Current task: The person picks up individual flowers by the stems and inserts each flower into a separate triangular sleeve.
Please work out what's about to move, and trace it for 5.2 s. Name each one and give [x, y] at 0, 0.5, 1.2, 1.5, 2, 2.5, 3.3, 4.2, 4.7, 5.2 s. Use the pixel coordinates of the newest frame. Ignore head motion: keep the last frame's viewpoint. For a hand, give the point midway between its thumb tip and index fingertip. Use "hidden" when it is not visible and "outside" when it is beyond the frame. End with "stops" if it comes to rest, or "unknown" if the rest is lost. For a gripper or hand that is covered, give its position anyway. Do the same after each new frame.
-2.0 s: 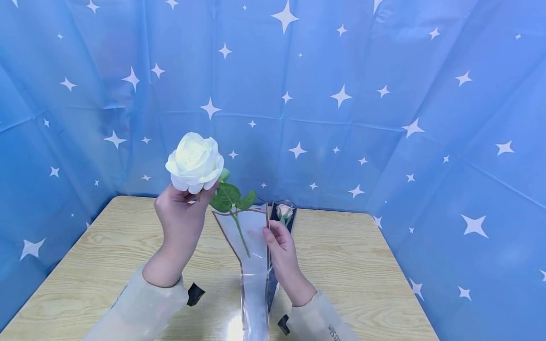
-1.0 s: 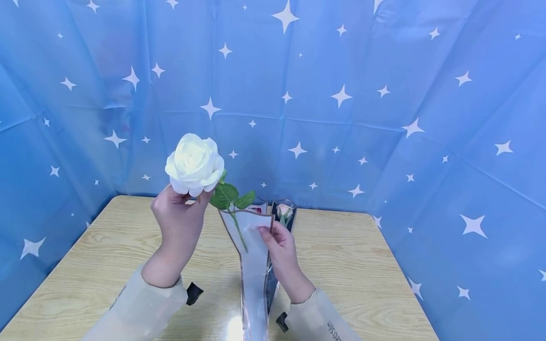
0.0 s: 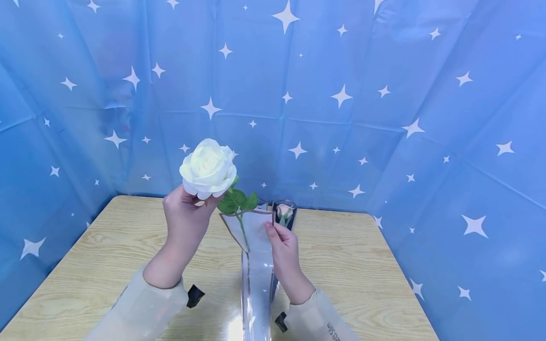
white rose with green stem: [211, 175] [213, 176] [210, 178] [201, 175] [200, 176] [197, 173] [228, 177] [227, 180] stops
left hand: [223, 184] [219, 187] [213, 185] [208, 185] [207, 184] [214, 183] [239, 191] [239, 195] stops
right hand: [270, 228] [267, 227] [265, 228] [265, 228] [265, 228] [271, 223] [267, 220] [271, 221] [264, 219] [268, 216]

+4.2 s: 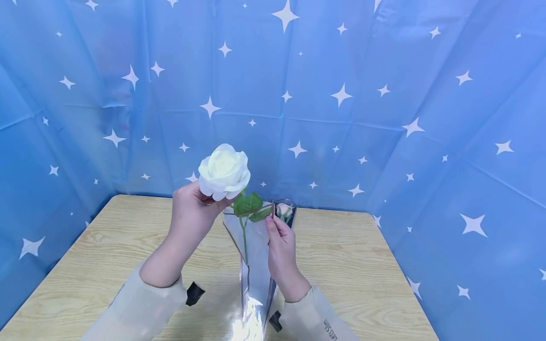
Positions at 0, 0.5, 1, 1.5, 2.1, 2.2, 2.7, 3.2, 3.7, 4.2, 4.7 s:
white rose with green stem: [226, 179] [230, 181] [228, 183] [231, 184] [224, 180] [223, 181] [227, 183] [231, 182] [234, 184] [240, 187] [238, 188]
white triangular sleeve with gold trim: [256, 259] [252, 258] [253, 258] [252, 258] [251, 257] [250, 257] [242, 259] stops
right hand: [271, 220] [264, 218] [268, 215] [271, 214] [273, 208] [274, 207] [274, 209] [269, 211] stops

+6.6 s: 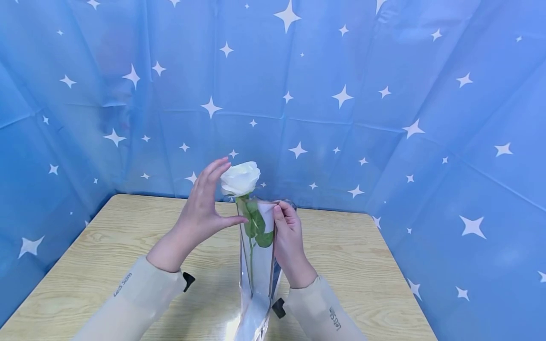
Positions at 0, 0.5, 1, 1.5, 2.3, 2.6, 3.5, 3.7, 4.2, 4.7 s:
white rose with green stem: [241, 184] [242, 186] [244, 192] [250, 193] [252, 191] [252, 190] [256, 195] [255, 195] [254, 196] [250, 190]
left hand: [245, 193] [249, 197] [246, 192] [256, 203] [255, 193] [256, 194] [258, 203] [256, 199] [258, 206] [256, 195]

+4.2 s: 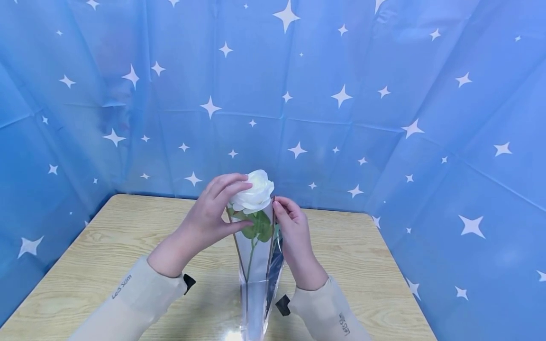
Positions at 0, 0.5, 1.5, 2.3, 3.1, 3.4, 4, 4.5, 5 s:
white rose with green stem: [253, 196] [249, 190] [262, 190] [273, 187] [266, 176] [264, 178] [267, 163] [264, 168] [260, 167]
white triangular sleeve with gold trim: [256, 254] [257, 251] [258, 251] [252, 241] [253, 235] [261, 238] [249, 229] [250, 234] [245, 232]
left hand: [257, 206] [255, 195] [244, 215] [243, 224] [245, 219] [255, 230] [251, 236] [242, 221] [237, 212]
right hand: [279, 201] [283, 199] [294, 196] [294, 189] [294, 182] [290, 178] [291, 173] [289, 179] [290, 178]

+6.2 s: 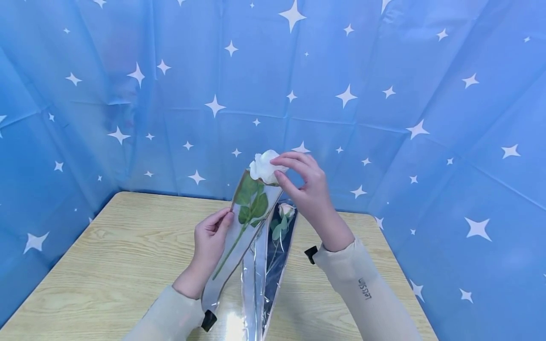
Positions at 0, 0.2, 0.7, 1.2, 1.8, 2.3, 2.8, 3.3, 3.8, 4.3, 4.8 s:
white rose with green stem: [264, 172] [262, 172] [261, 175] [258, 181] [257, 185] [253, 184] [258, 184] [268, 179] [296, 174] [310, 205] [314, 220]
white triangular sleeve with gold trim: [240, 234] [239, 233] [239, 234] [240, 234] [241, 235] [242, 231] [250, 229] [256, 233] [279, 231] [291, 255] [293, 266]
left hand: [239, 212] [237, 210] [236, 208] [237, 207] [238, 207] [233, 204] [239, 209] [247, 229] [262, 269] [275, 292] [280, 292]
right hand: [279, 168] [279, 167] [281, 168] [276, 173] [272, 177] [283, 184] [277, 203] [284, 199] [309, 194] [323, 224] [327, 237]

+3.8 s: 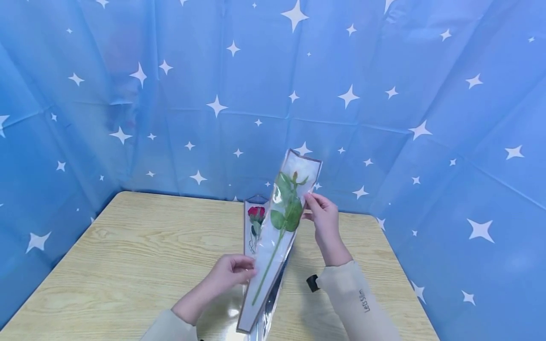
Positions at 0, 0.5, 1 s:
white rose with green stem: [298, 174] [312, 206] [316, 221]
white triangular sleeve with gold trim: [281, 232] [293, 256] [295, 266]
left hand: [264, 270] [276, 293] [281, 293]
right hand: [311, 195] [325, 225] [328, 238]

